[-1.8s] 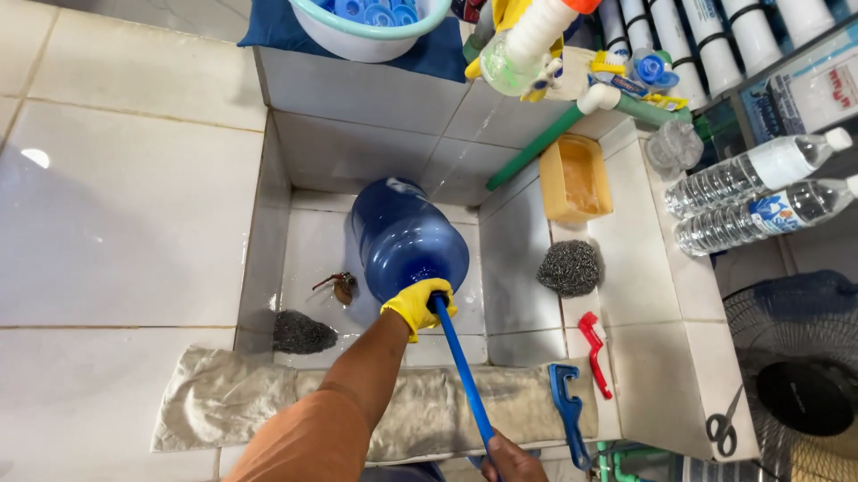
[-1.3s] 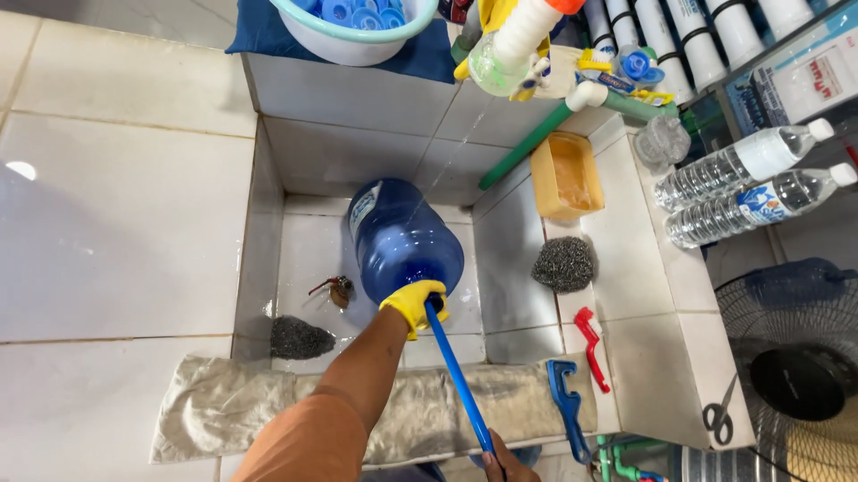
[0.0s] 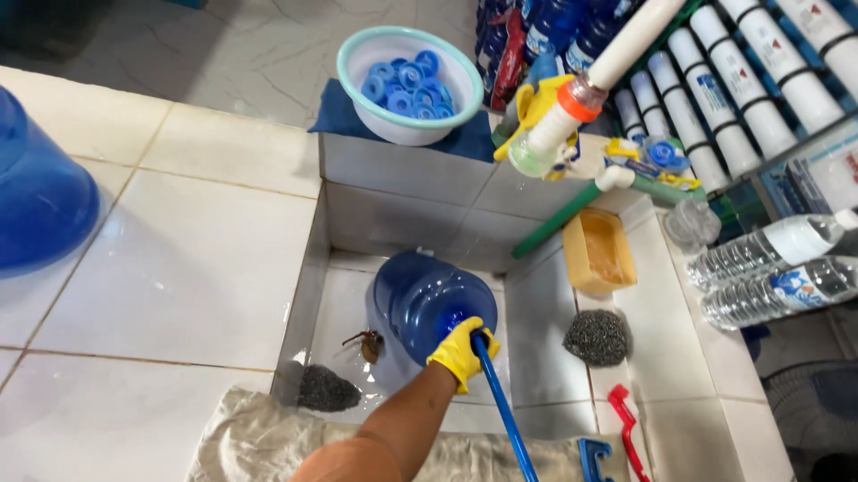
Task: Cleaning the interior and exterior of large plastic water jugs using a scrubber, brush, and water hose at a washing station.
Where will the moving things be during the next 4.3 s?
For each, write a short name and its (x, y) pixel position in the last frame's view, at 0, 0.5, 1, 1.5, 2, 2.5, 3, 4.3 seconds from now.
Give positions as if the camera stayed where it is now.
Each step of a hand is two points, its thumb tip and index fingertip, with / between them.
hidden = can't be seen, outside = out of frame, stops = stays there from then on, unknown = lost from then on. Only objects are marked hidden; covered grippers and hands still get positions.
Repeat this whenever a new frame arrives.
large blue plastic water jug: (432, 304) (452, 331) (452, 322) (470, 330) (465, 341) (480, 352) (490, 347) (510, 370)
long blue-handled bottle brush: hidden hidden (642, 393) (572, 243) (543, 217) stops
left hand: (481, 318)/(482, 331) (504, 345)/(513, 360) (506, 382)/(502, 345) (455, 331)/(432, 321) (470, 337)/(455, 320) (462, 322)/(444, 309) (324, 308)/(332, 307) (435, 359)/(431, 354)

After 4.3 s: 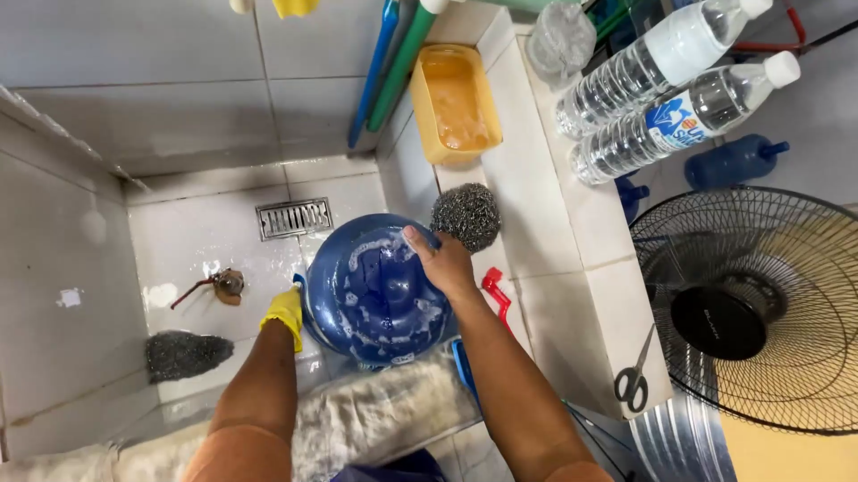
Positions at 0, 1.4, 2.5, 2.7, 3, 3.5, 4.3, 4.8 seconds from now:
large blue plastic water jug: (382, 288) (410, 299) (394, 313) (398, 313) (400, 313) (401, 300) (394, 301) (384, 310)
round steel wool scrubber: (466, 216) (469, 208) (369, 268) (378, 256) (378, 260) (395, 230) (390, 311) (407, 232)
left hand: (306, 290)/(302, 283) (390, 263)/(376, 237) (325, 239)/(367, 239) (318, 246)/(353, 243) (316, 259)/(348, 257) (323, 268)/(343, 248) (381, 250)/(356, 230) (397, 336)/(333, 262)
right hand: (399, 230)/(420, 250) (481, 223)/(482, 213) (354, 291)/(382, 239) (352, 252)/(362, 241) (347, 265)/(359, 250) (380, 218)/(388, 226) (380, 323)/(380, 283) (383, 223)/(385, 210)

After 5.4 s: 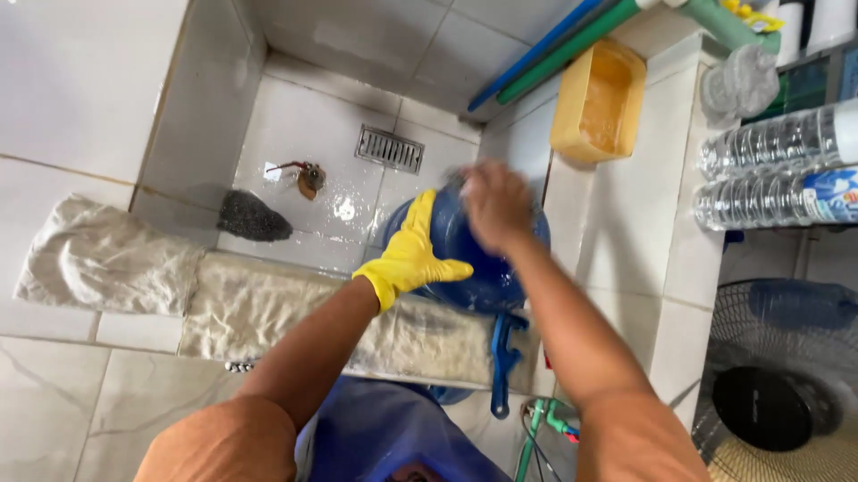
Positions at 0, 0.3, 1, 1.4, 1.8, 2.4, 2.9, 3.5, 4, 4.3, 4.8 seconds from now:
round steel wool scrubber: (483, 194) (506, 200) (518, 244) (532, 227) (492, 189) (482, 191) (456, 215) (506, 258) (514, 191) stops
left hand: (469, 275)/(429, 191) (466, 293)/(430, 196) (460, 212)/(434, 206) (479, 234)/(471, 175) (477, 259)/(446, 182) (398, 203)/(424, 191) (433, 161)/(446, 187) (492, 199)/(496, 179) (475, 240)/(451, 182) (475, 239)/(448, 182) (471, 253)/(439, 191)
right hand: (471, 184)/(469, 173) (487, 190)/(492, 163) (485, 244)/(499, 212) (512, 222)/(524, 200) (467, 187)/(470, 181) (456, 197)/(460, 178) (438, 208)/(442, 188) (494, 258)/(509, 230) (492, 178)/(492, 178) (489, 177)/(487, 184) (488, 170)/(486, 185)

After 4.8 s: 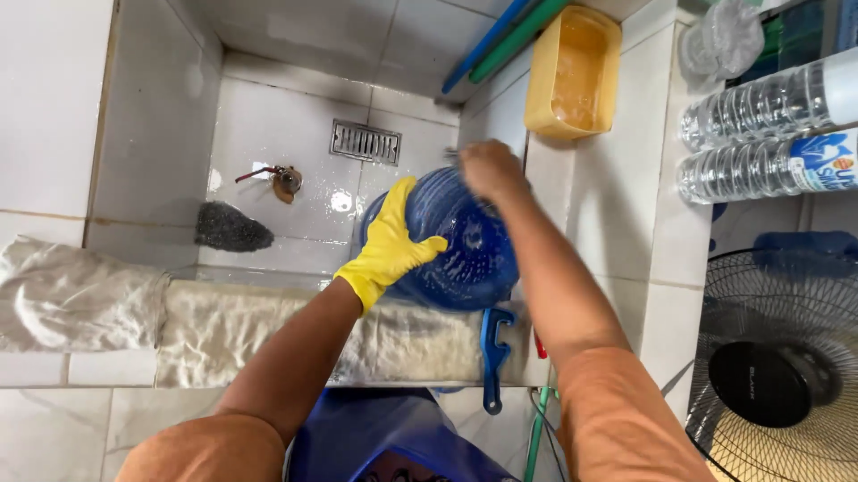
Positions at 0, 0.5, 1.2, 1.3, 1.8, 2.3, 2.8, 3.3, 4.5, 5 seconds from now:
round steel wool scrubber: (483, 174) (472, 228) (475, 179) (483, 175) (450, 184) (495, 218) (459, 206) (475, 174) (438, 251) (471, 174)
left hand: (446, 250)/(408, 187) (429, 189)/(414, 184) (451, 244)/(408, 193) (450, 242)/(406, 191) (448, 247)/(399, 196) (442, 192)/(430, 179) (439, 222)/(416, 179) (437, 238)/(391, 185) (444, 219)/(411, 184) (451, 235)/(413, 173)
right hand: (458, 159)/(459, 174) (451, 228)/(467, 194) (441, 177)/(442, 177) (450, 165)/(450, 172) (433, 184)/(431, 182) (456, 214)/(473, 179) (448, 184)/(451, 180) (450, 159)/(452, 167) (425, 256)/(432, 223) (440, 170)/(442, 174)

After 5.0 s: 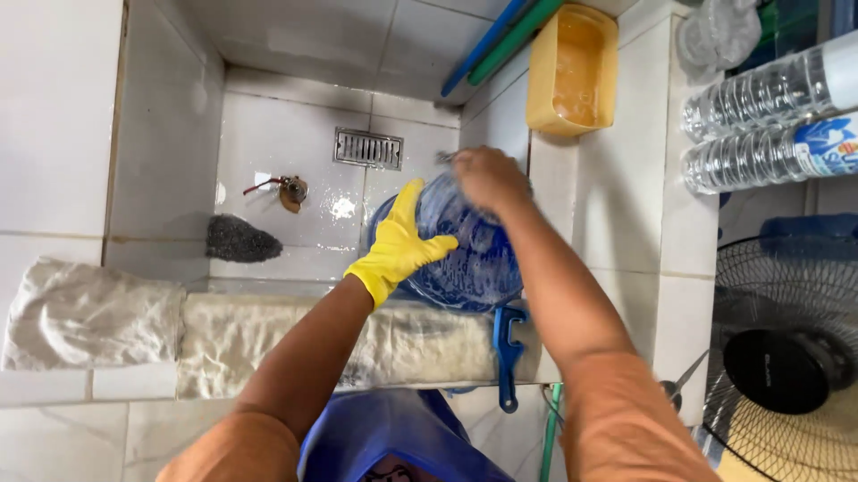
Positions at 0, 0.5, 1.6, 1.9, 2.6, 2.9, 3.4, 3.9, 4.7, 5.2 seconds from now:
large blue plastic water jug: (446, 244) (454, 253) (456, 240) (457, 238) (462, 232) (462, 227) (457, 241) (468, 232) (461, 239) (464, 240)
round steel wool scrubber: (477, 174) (445, 221) (458, 210) (452, 206) (461, 249) (514, 190) (472, 190) (472, 246) (471, 187) (498, 209)
left hand: (462, 236)/(421, 176) (463, 246)/(408, 184) (467, 226)/(437, 164) (458, 232)/(421, 172) (457, 214)/(445, 164) (468, 211)/(449, 165) (454, 238)/(408, 193) (431, 186)/(415, 193) (453, 251)/(401, 209) (454, 251)/(403, 208)
right hand: (447, 172)/(448, 175) (415, 214)/(411, 203) (437, 198)/(440, 176) (427, 193)/(432, 185) (438, 236)/(449, 200) (501, 187)/(512, 165) (452, 174)/(451, 176) (444, 236)/(452, 196) (444, 190)/(447, 188) (483, 191)/(498, 162)

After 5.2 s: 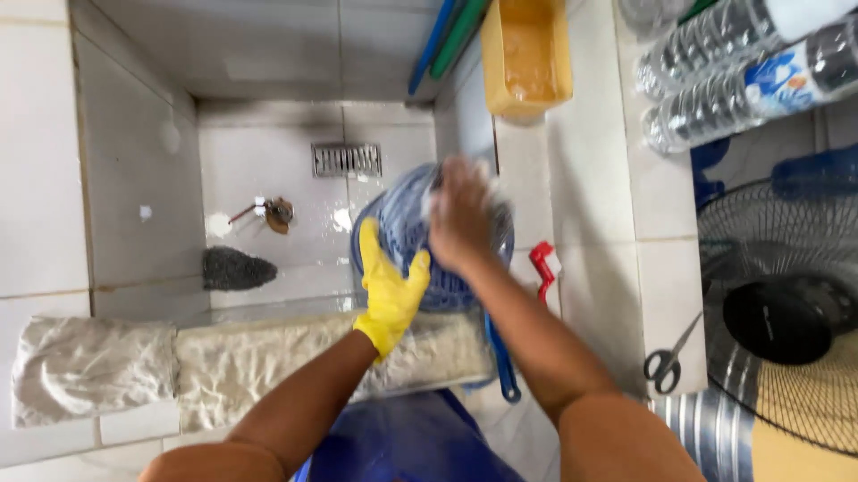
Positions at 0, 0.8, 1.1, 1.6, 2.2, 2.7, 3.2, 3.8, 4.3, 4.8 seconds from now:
large blue plastic water jug: (433, 237) (431, 227) (413, 235) (325, 241) (236, 214) (190, 170) (202, 160) (234, 156) (232, 152) (201, 180)
round steel wool scrubber: (463, 201) (417, 196) (471, 199) (439, 198) (327, 181) (232, 171) (226, 130) (232, 83) (259, 84) (248, 78)
left hand: (425, 249)/(369, 214) (428, 265)/(371, 225) (385, 241)/(335, 218) (356, 216)/(283, 172) (245, 165)/(179, 125) (161, 130)/(123, 82) (144, 131)/(170, 93) (182, 105)/(169, 83) (192, 99)/(184, 58) (187, 139)/(160, 76)
right hand: (446, 185)/(458, 154) (400, 208)/(394, 190) (446, 161)/(453, 151) (411, 152)/(410, 145) (275, 132)/(320, 112) (209, 137)/(213, 85) outside (196, 126)/(219, 77) (220, 55)/(243, 52) (244, 62)/(283, 58)

